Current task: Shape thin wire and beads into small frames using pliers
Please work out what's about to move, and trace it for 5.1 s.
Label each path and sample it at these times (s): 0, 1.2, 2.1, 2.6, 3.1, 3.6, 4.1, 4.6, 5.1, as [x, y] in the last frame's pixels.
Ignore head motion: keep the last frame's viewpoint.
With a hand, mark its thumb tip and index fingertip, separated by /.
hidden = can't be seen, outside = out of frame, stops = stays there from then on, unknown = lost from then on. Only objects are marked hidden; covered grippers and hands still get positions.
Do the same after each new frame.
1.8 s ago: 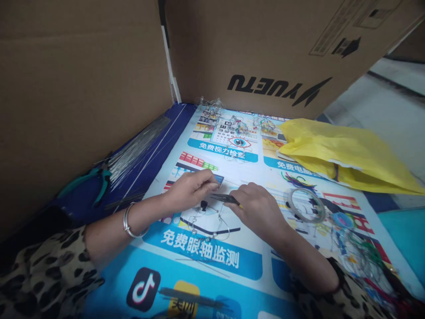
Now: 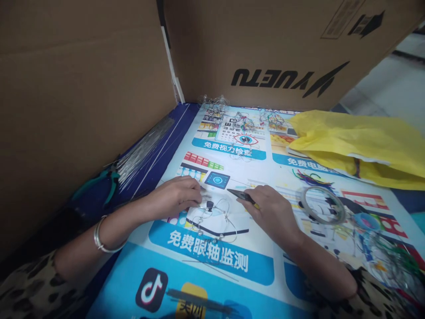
yellow-handled needle-nose pliers: [244, 197] [230, 185] [236, 161] [238, 163] [237, 163] [238, 160] [240, 159] [235, 166] [235, 169]
beaded thin wire frame: [215, 220] [221, 210] [234, 180] [229, 181] [232, 181] [232, 177] [229, 177] [227, 179] [228, 180]
left hand: [198, 201]/[200, 206] [206, 194]/[213, 194] [212, 166]/[215, 172] [211, 165]/[215, 166] [211, 164]/[214, 166] [207, 155]/[210, 156] [204, 154]/[208, 155] [209, 157]/[213, 159] [213, 161]/[214, 165]
right hand: [240, 200]/[245, 196] [239, 182]/[239, 187] [242, 159]/[243, 163] [242, 165]/[242, 164] [239, 163]/[238, 162] [240, 162]/[239, 162] [234, 161]/[236, 162] [231, 170]/[233, 168] [230, 173]/[231, 174]

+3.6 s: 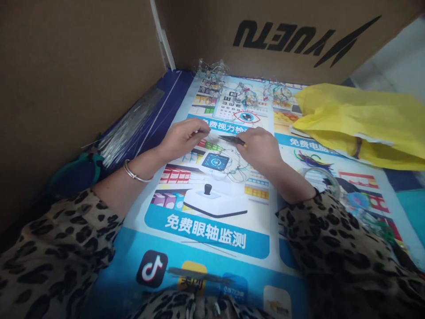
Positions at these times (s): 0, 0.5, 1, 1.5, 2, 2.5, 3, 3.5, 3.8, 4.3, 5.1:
yellow-handled needle-nose pliers: [238, 140] [240, 139] [235, 147] [235, 151] [235, 152] [267, 146] [260, 150] [245, 156] [251, 151] [243, 155] [237, 159]
beaded thin wire frame: [231, 159] [229, 159] [227, 162] [228, 163] [228, 164] [233, 166] [231, 169] [223, 182] [223, 185] stops
left hand: [204, 134]/[207, 136] [201, 133]/[205, 135] [207, 137]/[211, 139] [212, 141]/[212, 146] [215, 140]/[215, 145] [220, 177]/[227, 167] [217, 170]/[219, 173] [208, 184]/[210, 189] [204, 189]/[211, 194] [210, 176]/[211, 177] [209, 178]/[209, 178]
right hand: [239, 143]/[239, 143] [234, 141]/[235, 143] [231, 151]/[232, 149] [230, 155]/[230, 156] [231, 152]/[234, 155] [263, 149]/[265, 150] [254, 150]/[259, 153] [252, 157]/[252, 160] [262, 153]/[257, 156] [238, 158]/[242, 162] [228, 166]/[241, 173]

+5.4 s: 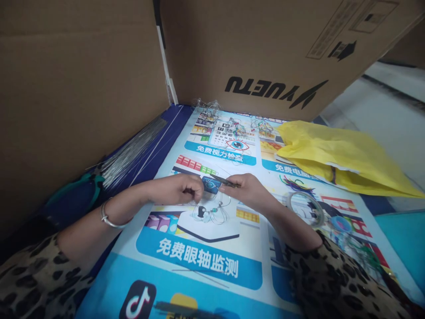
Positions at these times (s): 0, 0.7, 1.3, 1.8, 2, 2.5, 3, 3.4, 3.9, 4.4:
yellow-handled needle-nose pliers: [228, 183] [235, 178] [237, 176] [235, 176] [236, 177] [229, 184] [227, 188] [229, 184] [223, 190] [238, 183]
left hand: [196, 199]/[196, 206] [197, 198]/[209, 198] [205, 191]/[208, 195] [206, 179]/[206, 173] [208, 188]/[206, 189] [204, 199]/[202, 205] [196, 202]/[196, 201] [195, 200]/[197, 195] [197, 195]/[198, 196] [199, 192]/[200, 187]
right hand: [221, 188]/[229, 195] [230, 180]/[235, 185] [233, 179]/[238, 185] [231, 180]/[234, 184] [230, 180]/[235, 185] [227, 186]/[229, 190] [233, 189]/[233, 193] [231, 186]/[233, 188] [230, 186]/[232, 192] [237, 185]/[241, 187]

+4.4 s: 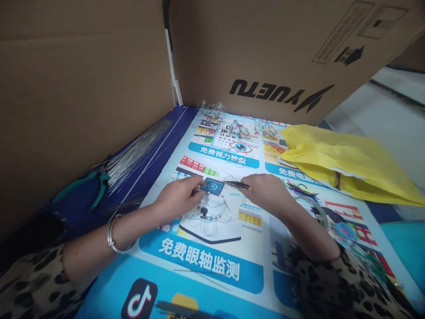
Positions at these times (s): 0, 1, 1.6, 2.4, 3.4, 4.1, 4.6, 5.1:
yellow-handled needle-nose pliers: [241, 185] [216, 207] [224, 200] [239, 180] [244, 177] [228, 183] [227, 186] [228, 187]
beaded thin wire frame: [212, 212] [206, 212] [208, 211] [210, 211] [212, 209] [212, 206] [207, 210] [202, 211]
left hand: [201, 193]/[203, 188] [205, 187]/[196, 196] [203, 187]/[196, 195] [205, 188]/[195, 194] [205, 189]/[204, 191] [208, 185]/[205, 192] [208, 187]/[206, 191] [209, 188]/[208, 191]
right hand: [239, 187]/[244, 190] [223, 204]/[221, 208] [228, 202]/[224, 199] [238, 183]/[240, 183] [240, 179]/[243, 182] [224, 185]/[220, 184] stops

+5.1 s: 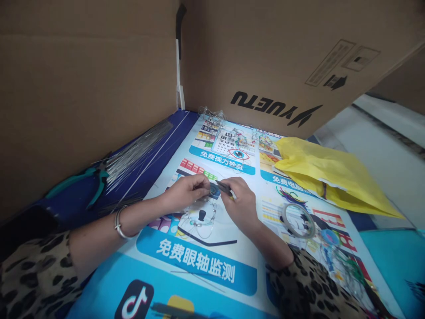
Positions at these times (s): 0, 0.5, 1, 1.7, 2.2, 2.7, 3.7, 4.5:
yellow-handled needle-nose pliers: [227, 191] [229, 189] [232, 187] [216, 222] [216, 221] [231, 202] [230, 199] [225, 199]
left hand: [209, 191]/[208, 194] [206, 192]/[209, 193] [202, 188]/[203, 188] [201, 196]/[212, 183] [203, 188]/[208, 180] [203, 193]/[206, 190] [196, 203]/[195, 203] [203, 203]/[204, 204]
right hand: [225, 190]/[217, 187] [223, 188]/[219, 186] [225, 187]/[222, 185] [218, 219]/[205, 219] [217, 218]/[205, 220] [222, 202]/[217, 200] [221, 199]/[218, 199] [225, 200]/[218, 198]

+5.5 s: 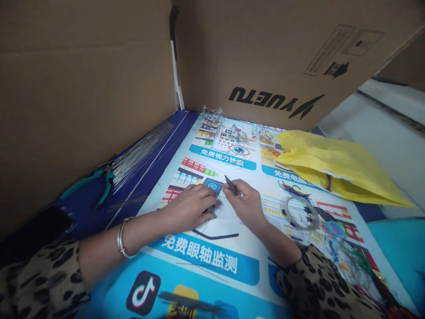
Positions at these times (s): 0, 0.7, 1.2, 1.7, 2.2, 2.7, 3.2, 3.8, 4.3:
yellow-handled needle-nose pliers: [233, 188] [229, 193] [220, 203] [233, 192] [230, 199] [228, 200] stops
left hand: [213, 216]/[218, 207] [216, 197]/[213, 201] [215, 193]/[210, 200] [208, 190]/[205, 198] [210, 193]/[209, 198] [206, 188]/[209, 188] [210, 189]/[206, 193] [211, 190]/[208, 192] [209, 198]/[208, 194]
right hand: [226, 188]/[224, 188] [224, 194]/[220, 192] [227, 199]/[216, 194] [229, 195]/[226, 191] [229, 203]/[228, 203] [229, 201]/[230, 203] [236, 199]/[232, 201] [231, 199]/[229, 201] [233, 201]/[230, 202]

